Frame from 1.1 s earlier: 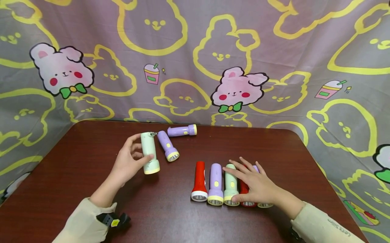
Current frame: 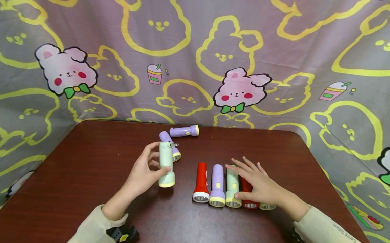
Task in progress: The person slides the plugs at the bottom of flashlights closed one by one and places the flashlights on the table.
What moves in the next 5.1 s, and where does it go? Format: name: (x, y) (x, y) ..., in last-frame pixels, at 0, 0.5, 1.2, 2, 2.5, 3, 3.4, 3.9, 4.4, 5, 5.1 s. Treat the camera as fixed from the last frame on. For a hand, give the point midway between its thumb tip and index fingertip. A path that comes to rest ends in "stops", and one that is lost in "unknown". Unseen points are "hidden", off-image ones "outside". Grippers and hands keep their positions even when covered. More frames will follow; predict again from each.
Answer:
mint green flashlight: (166, 164) (176, 169) (186, 171) (193, 174) (191, 175) (191, 174) (193, 174) (192, 175) (193, 177) stops
left hand: (165, 156) (175, 161) (186, 163) (193, 166) (192, 166) (192, 166) (193, 166) (194, 168) (194, 169) stops
right hand: (230, 181) (229, 172) (216, 165) (200, 161) (194, 160) (193, 159) (195, 159) (194, 161) (193, 163) stops

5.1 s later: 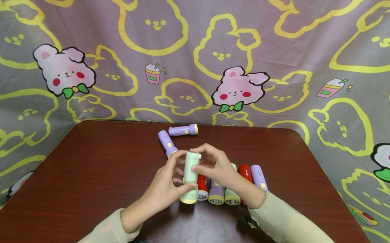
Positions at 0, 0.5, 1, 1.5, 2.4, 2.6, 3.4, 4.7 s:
mint green flashlight: (191, 178) (189, 178) (184, 179) (174, 178) (162, 177) (162, 178) (168, 178) (182, 178)
left hand: (192, 169) (190, 168) (187, 169) (177, 169) (165, 167) (166, 169) (173, 170) (186, 169)
right hand: (190, 161) (189, 161) (197, 161) (213, 161) (233, 174) (232, 178) (229, 184) (229, 186)

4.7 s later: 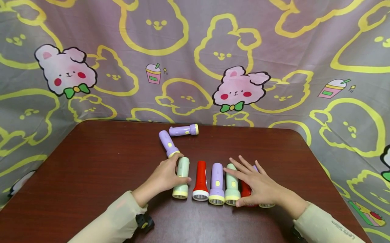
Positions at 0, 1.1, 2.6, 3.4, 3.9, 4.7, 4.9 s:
left hand: (187, 169) (191, 168) (173, 160) (163, 139) (167, 136) (163, 137) (160, 137)

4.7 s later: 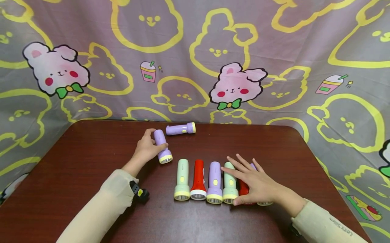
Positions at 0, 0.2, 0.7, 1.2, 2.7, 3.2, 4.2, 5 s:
purple flashlight: (162, 146) (159, 146) (152, 147) (149, 148) (151, 153) (159, 157) (172, 166) (182, 171)
left hand: (160, 137) (156, 137) (149, 137) (146, 138) (149, 143) (157, 148) (171, 156) (181, 161)

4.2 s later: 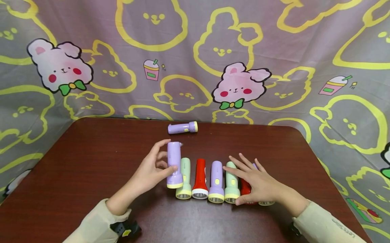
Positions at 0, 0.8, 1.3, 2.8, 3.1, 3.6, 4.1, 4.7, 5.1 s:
purple flashlight: (174, 165) (185, 170) (192, 172) stops
left hand: (173, 155) (183, 161) (190, 164) stops
right hand: (229, 185) (225, 164) (209, 156) (197, 158) (197, 159) (196, 160) (194, 161) stops

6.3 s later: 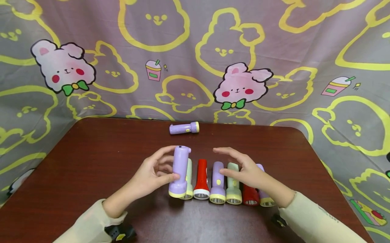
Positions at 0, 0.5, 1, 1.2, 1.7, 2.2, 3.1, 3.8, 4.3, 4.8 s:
purple flashlight: (180, 171) (170, 167) (164, 165) (163, 166) (166, 172) (170, 176) stops
left hand: (178, 163) (168, 159) (162, 157) (161, 158) (166, 163) (171, 167) (173, 167) (170, 166) (160, 147) (162, 134)
right hand: (217, 161) (226, 171) (226, 182) unknown

